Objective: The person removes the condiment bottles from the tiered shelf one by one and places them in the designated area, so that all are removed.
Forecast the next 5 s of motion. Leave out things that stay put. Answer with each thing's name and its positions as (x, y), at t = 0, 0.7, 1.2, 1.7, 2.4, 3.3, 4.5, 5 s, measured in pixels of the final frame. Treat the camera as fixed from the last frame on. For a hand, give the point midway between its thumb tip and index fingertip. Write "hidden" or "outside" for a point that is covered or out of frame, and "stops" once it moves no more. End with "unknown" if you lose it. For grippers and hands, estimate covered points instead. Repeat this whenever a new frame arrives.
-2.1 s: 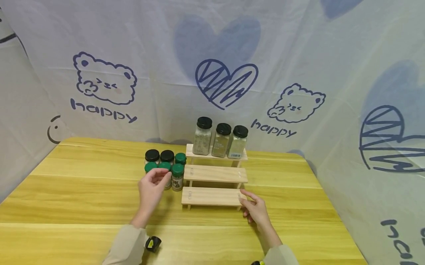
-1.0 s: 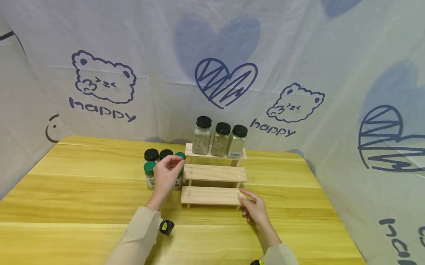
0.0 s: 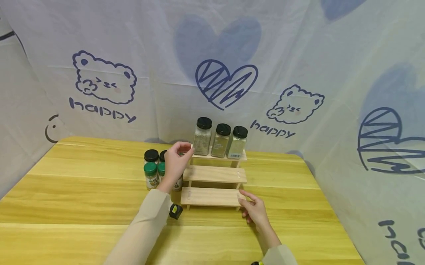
black-lidded jar of pale gray seasoning: (203, 138) (203, 138) (203, 138) (202, 137) (202, 137) (199, 140) (193, 153) (190, 164)
left hand: (193, 146) (198, 135) (200, 131) (200, 130) (199, 132) (196, 135) (189, 147) (186, 158)

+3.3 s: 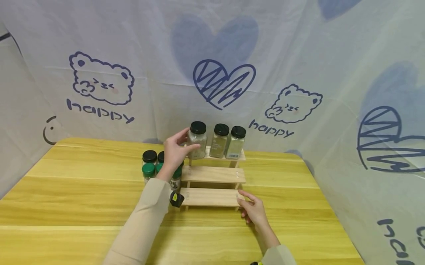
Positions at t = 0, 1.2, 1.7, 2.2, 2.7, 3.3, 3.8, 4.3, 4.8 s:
black-lidded jar of pale gray seasoning: (197, 141) (191, 154) (188, 164) (184, 173) (179, 179) (171, 186) (170, 189) stops
left hand: (194, 135) (187, 148) (184, 158) (180, 167) (175, 174) (168, 178) (168, 182) stops

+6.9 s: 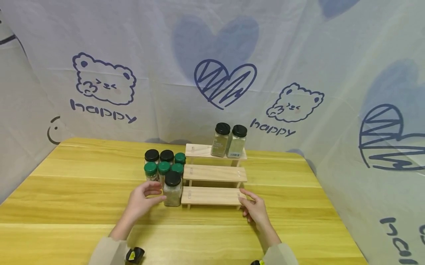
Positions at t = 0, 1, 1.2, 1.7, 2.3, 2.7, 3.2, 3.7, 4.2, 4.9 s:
left hand: (165, 186) (174, 192) (178, 192) (189, 189) (195, 181) (201, 172) (208, 161) (211, 150) (214, 141) (217, 133)

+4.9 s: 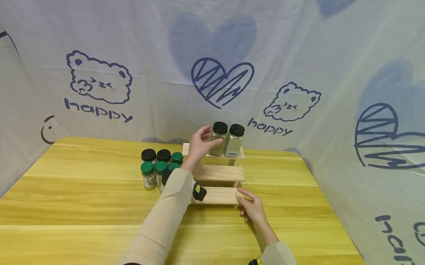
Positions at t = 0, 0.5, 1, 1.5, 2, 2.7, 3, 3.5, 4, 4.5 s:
black-lidded jar of brown seasoning: (218, 139) (218, 139) (218, 140) (217, 140) (218, 141) (214, 150) (212, 154) (206, 164) (202, 172) (198, 181)
left hand: (214, 132) (217, 132) (217, 132) (217, 133) (217, 134) (213, 142) (211, 147) (206, 156) (202, 165) (199, 173)

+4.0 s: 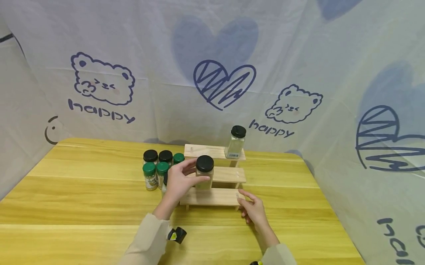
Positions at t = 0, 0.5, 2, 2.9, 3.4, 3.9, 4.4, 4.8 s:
black-lidded jar of brown seasoning: (204, 174) (200, 183) (175, 199) (152, 200) (150, 194) (153, 191) stops
left hand: (204, 166) (201, 174) (175, 191) (153, 193) (151, 185) (154, 183) stops

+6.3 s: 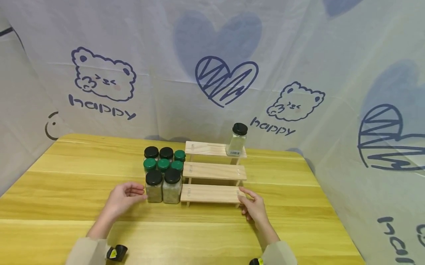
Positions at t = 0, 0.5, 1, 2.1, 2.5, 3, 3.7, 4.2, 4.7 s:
left hand: (148, 188) (150, 191) (163, 196) (189, 191) (196, 188) (202, 183) (214, 164) (220, 151) (227, 142)

